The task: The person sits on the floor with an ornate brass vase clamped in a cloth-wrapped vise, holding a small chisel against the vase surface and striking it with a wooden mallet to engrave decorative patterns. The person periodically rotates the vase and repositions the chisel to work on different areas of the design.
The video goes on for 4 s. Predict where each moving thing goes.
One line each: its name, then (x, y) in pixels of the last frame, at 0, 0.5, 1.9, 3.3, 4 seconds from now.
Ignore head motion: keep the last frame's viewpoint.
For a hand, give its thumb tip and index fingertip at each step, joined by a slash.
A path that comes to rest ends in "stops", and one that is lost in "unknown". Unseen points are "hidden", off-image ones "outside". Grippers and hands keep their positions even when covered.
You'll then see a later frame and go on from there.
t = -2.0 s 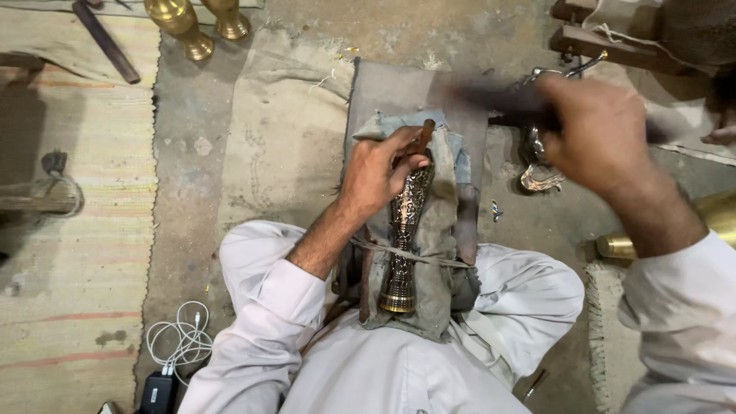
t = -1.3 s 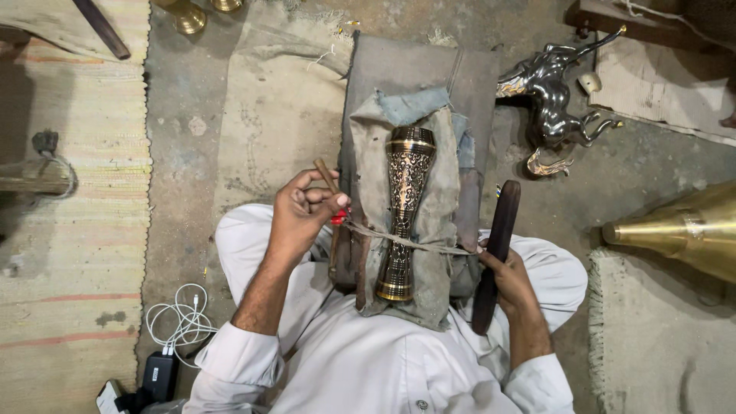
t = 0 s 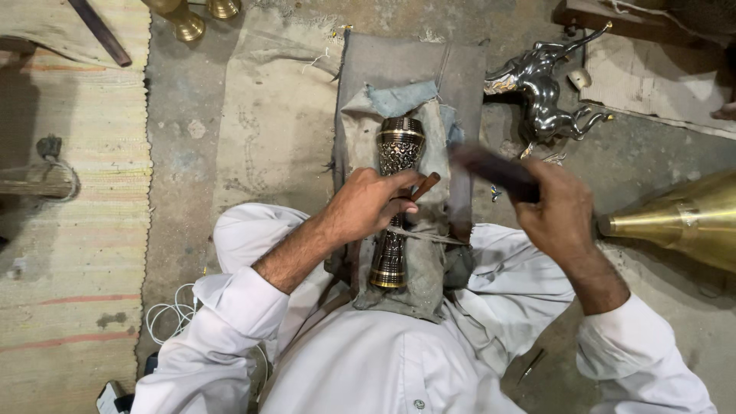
small brown chisel: (421, 190) (422, 192) (418, 186) (424, 188) (404, 180)
dark wooden mallet stick: (523, 186) (542, 174) (531, 167) (531, 184) (518, 183)
left hand: (418, 209)/(419, 181) (416, 209)/(422, 183) (417, 204)/(420, 177) (416, 203)/(426, 176) (413, 197)/(413, 164)
right hand: (516, 192)/(515, 166) (516, 192)/(526, 167) (501, 187)/(515, 165) (524, 190)/(531, 169) (510, 200)/(518, 177)

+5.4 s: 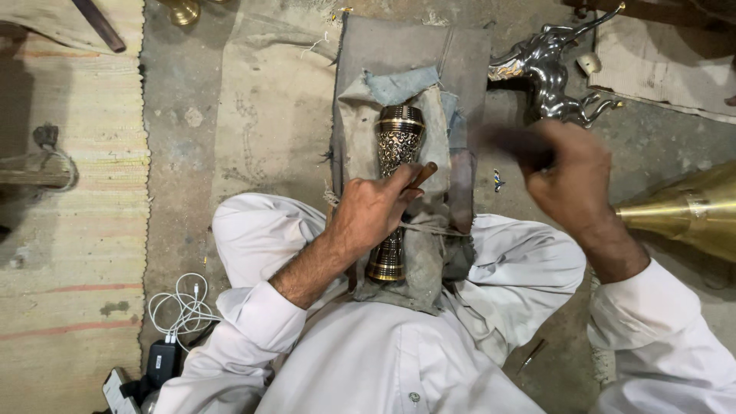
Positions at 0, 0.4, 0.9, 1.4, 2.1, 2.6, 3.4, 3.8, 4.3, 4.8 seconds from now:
small brown chisel: (419, 179) (418, 178) (408, 178) (415, 174) (418, 175) (419, 174) (418, 170) (411, 173) (337, 180) (333, 176)
dark wooden mallet stick: (536, 149) (543, 136) (553, 126) (516, 166) (527, 140) (526, 151) (535, 149) (528, 162) (414, 107) (436, 101)
left hand: (416, 194)/(414, 169) (417, 194)/(414, 169) (413, 191)/(410, 161) (415, 193)/(414, 161) (417, 193)/(412, 169) (418, 193)/(415, 163) (418, 190)/(418, 158) (413, 188)/(410, 160) (345, 191)/(341, 169) (340, 190)/(337, 168)
right hand: (518, 158)/(526, 139) (519, 160)/(523, 143) (524, 151)/(533, 130) (508, 174)/(508, 147) (520, 161)/(521, 140) (512, 159)/(516, 140) (530, 158)/(533, 139) (522, 171)/(517, 146) (390, 140)/(419, 116) (404, 133)/(409, 109)

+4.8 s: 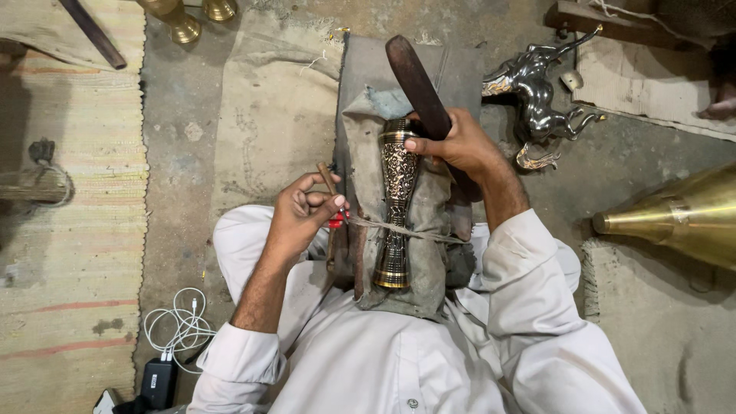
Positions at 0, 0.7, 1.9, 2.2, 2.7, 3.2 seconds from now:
small brown chisel: (332, 189) (391, 189) (404, 185) (405, 185) (391, 183) (388, 180)
dark wooden mallet stick: (432, 115) (507, 143) (504, 153) (517, 164) (530, 170) (514, 127)
left hand: (339, 201)/(336, 180) (400, 205)/(391, 174) (410, 201)/(405, 173) (407, 199)/(402, 172) (399, 194)/(391, 169) (398, 190)/(389, 165)
right hand: (402, 146)/(406, 123) (492, 150)/(486, 131) (495, 170)/(496, 140) (515, 170)/(505, 144) (523, 183)/(508, 156) (500, 136)/(486, 117)

